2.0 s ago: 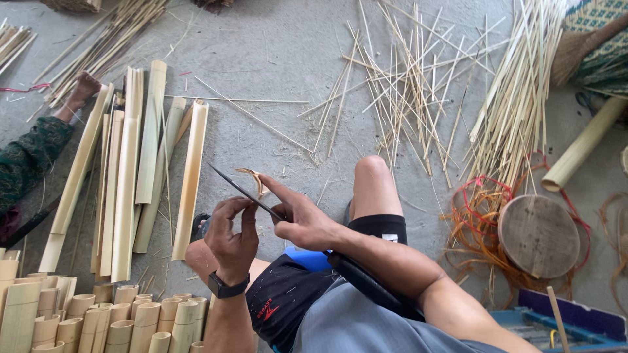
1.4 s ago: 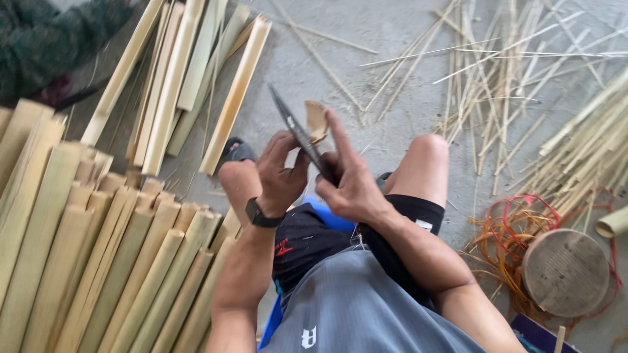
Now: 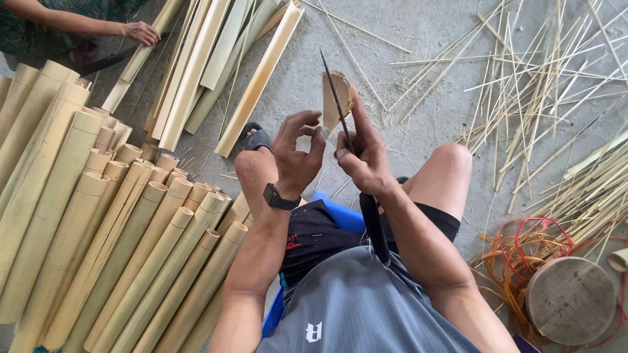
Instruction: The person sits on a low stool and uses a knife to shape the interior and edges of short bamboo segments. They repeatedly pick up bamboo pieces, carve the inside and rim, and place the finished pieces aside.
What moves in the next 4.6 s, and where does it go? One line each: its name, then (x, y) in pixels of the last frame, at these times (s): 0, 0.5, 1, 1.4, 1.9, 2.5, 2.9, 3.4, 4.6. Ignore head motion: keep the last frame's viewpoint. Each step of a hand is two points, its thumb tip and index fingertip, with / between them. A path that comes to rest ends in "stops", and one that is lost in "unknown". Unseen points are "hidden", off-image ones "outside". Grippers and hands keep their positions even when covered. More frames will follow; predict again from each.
long black-handled knife: (353, 157) (353, 163) (362, 201) (382, 188) (389, 184) (393, 192) (377, 207) (370, 281) (370, 281)
split half-round bamboo piece: (336, 101) (341, 106) (333, 90) (203, 83) (216, 85) (208, 112) (184, 108) (383, 170) (361, 162)
left hand: (317, 131)/(316, 114) (325, 134)/(319, 96) (347, 111)/(340, 106) (156, 125)/(168, 116) (78, 151)/(108, 148) (31, 160)/(69, 146) (100, 143)/(132, 126) (381, 189)/(391, 186) (380, 194)/(385, 182)
right hand: (347, 157)/(357, 92) (343, 162)/(362, 104) (341, 151)/(353, 107) (364, 137)/(391, 109) (380, 128)/(382, 110) (384, 135)/(392, 127) (366, 210)/(369, 180) (366, 202)/(396, 171) (373, 191)/(385, 177)

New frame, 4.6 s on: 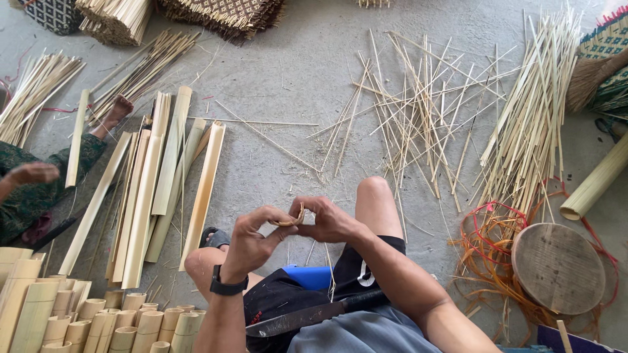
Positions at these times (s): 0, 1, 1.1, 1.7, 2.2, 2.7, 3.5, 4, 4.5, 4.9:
long black-handled knife: (334, 309) (334, 309) (334, 309) (312, 304) (320, 251) (311, 260) (326, 293) (343, 303) (351, 296) (320, 288)
split half-round bamboo piece: (289, 218) (147, 226) stops
hollow bamboo tube: outside outside outside outside outside outside outside (118, 279) (205, 239) (265, 213)
blue plastic stool: (308, 277) (308, 277) (308, 277) (308, 277) (300, 313) outside outside stops
left hand: (292, 231)/(289, 220) outside outside (287, 333)/(292, 329) outside outside outside (90, 297)/(67, 259) unknown
right hand: (290, 233)/(293, 217) (160, 120)/(164, 121) (180, 168)/(179, 166) (313, 307)/(317, 303) (314, 241)/(316, 244) (306, 243)/(297, 250) (314, 282)/(316, 284) (327, 288)/(326, 287) (325, 270)/(323, 249) (307, 276)/(293, 224)

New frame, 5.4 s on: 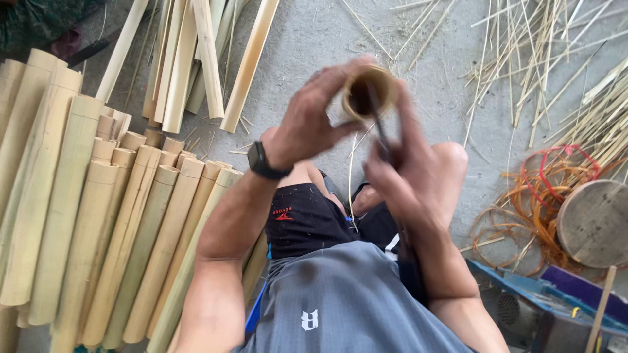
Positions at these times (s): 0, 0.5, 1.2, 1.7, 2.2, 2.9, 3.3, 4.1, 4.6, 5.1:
long black-handled knife: (394, 181) (376, 186) (408, 190) (381, 180) (391, 196) (376, 182) (381, 196) (367, 178) (367, 180) (372, 174)
hollow bamboo tube: (369, 94) (370, 63) (363, 56) (364, 85) (368, 101) (355, 93) (352, 105) (345, 95) (342, 84) (348, 88)
left hand: (367, 125)/(362, 61) (369, 94)/(359, 81) (363, 79)/(357, 69) (363, 115)/(362, 98) (368, 126)/(362, 109) (354, 123)/(357, 109) (351, 127)/(351, 117) (346, 122)/(343, 110) (343, 112)/(341, 102) (349, 117)/(345, 104)
right hand: (368, 157)/(393, 77) (356, 123)/(364, 89) (391, 170)/(393, 109) (368, 151)/(404, 79) (372, 159)/(402, 88) (363, 158)/(392, 90) (361, 163)/(389, 82) (356, 162)/(382, 88) (349, 141)/(360, 84) (362, 161)/(385, 82)

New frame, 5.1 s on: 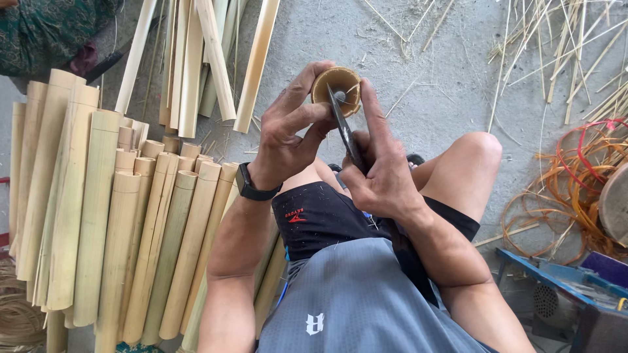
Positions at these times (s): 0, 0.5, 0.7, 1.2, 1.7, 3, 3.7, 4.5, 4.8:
long black-handled knife: (368, 181) (366, 182) (368, 179) (364, 183) (366, 181) (365, 178) (365, 191) (359, 182) (364, 197)
hollow bamboo tube: (337, 92) (329, 95) (323, 91) (332, 95) (330, 95) (326, 90) (332, 101) (325, 95) (325, 106)
left hand: (340, 122)/(333, 111) (335, 128)/(327, 117) (329, 119)/(323, 110) (336, 127)/(329, 115) (338, 127)/(329, 118) (330, 122)/(323, 112) (338, 132)/(329, 123) (333, 122)/(322, 112) (332, 131)/(323, 127)
right hand: (357, 167)/(375, 83) (349, 162)/(358, 86) (350, 150)/(359, 84) (355, 167)/(371, 88) (350, 156)/(363, 85) (342, 147)/(357, 78) (353, 176)/(373, 96) (350, 168)/(365, 90) (348, 179)/(363, 94)

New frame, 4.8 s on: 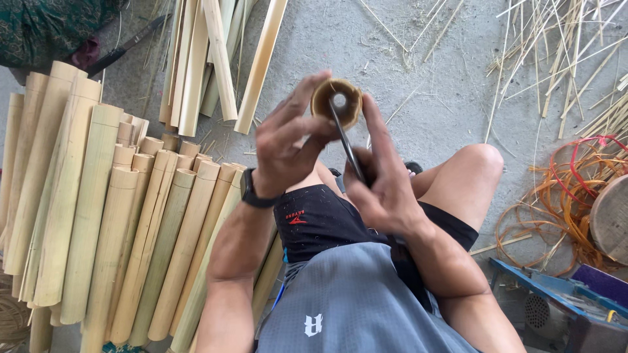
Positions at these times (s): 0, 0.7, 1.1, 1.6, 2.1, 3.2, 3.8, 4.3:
long black-handled knife: (371, 196) (365, 188) (364, 186) (370, 184) stops
hollow bamboo tube: (337, 104) (332, 100) (335, 101) (334, 94) (340, 96) (343, 100) (336, 89) (343, 98)
left hand: (342, 129)/(334, 125) (337, 124)/(331, 113) (340, 126)/(333, 115) (341, 125)/(335, 118) (343, 129)/(337, 116) (343, 130)/(336, 117) (341, 120)/(332, 111) (344, 127)/(335, 115)
right hand: (355, 178)/(375, 94) (357, 173)/(373, 94) (358, 173)/(375, 92) (352, 155)/(361, 89) (361, 175)/(378, 96) (360, 177)/(380, 97) (352, 155)/(368, 85) (360, 172)/(381, 93)

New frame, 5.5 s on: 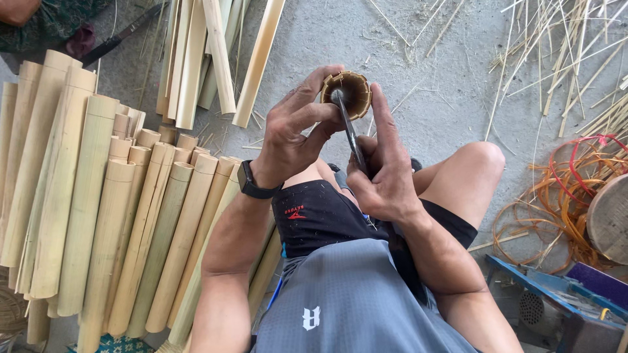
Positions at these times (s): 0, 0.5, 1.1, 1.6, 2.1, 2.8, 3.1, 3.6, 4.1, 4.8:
long black-handled knife: (369, 184) (372, 186) (372, 189) (373, 190) (370, 173) (383, 186) (376, 187) (386, 203) (382, 184) (383, 197)
hollow bamboo tube: (345, 96) (341, 96) (347, 103) (350, 104) (342, 80) (347, 89) (352, 96) (354, 107) (342, 85) (348, 101)
left hand: (345, 125)/(338, 112) (345, 127)/(339, 119) (349, 129)/(339, 114) (352, 130)/(346, 120) (344, 117)/(334, 105) (348, 122)/(338, 107) (350, 126)/(344, 113) (354, 130)/(350, 121) (346, 120)/(340, 109) (352, 117)/(347, 110)
right hand: (361, 167)/(384, 90) (355, 161)/(372, 84) (363, 171)/(384, 92) (365, 175)/(387, 97) (359, 162)/(378, 77) (373, 171)/(387, 93) (364, 167)/(392, 87) (370, 177)/(394, 91) (369, 170)/(384, 94) (368, 175)/(384, 87)

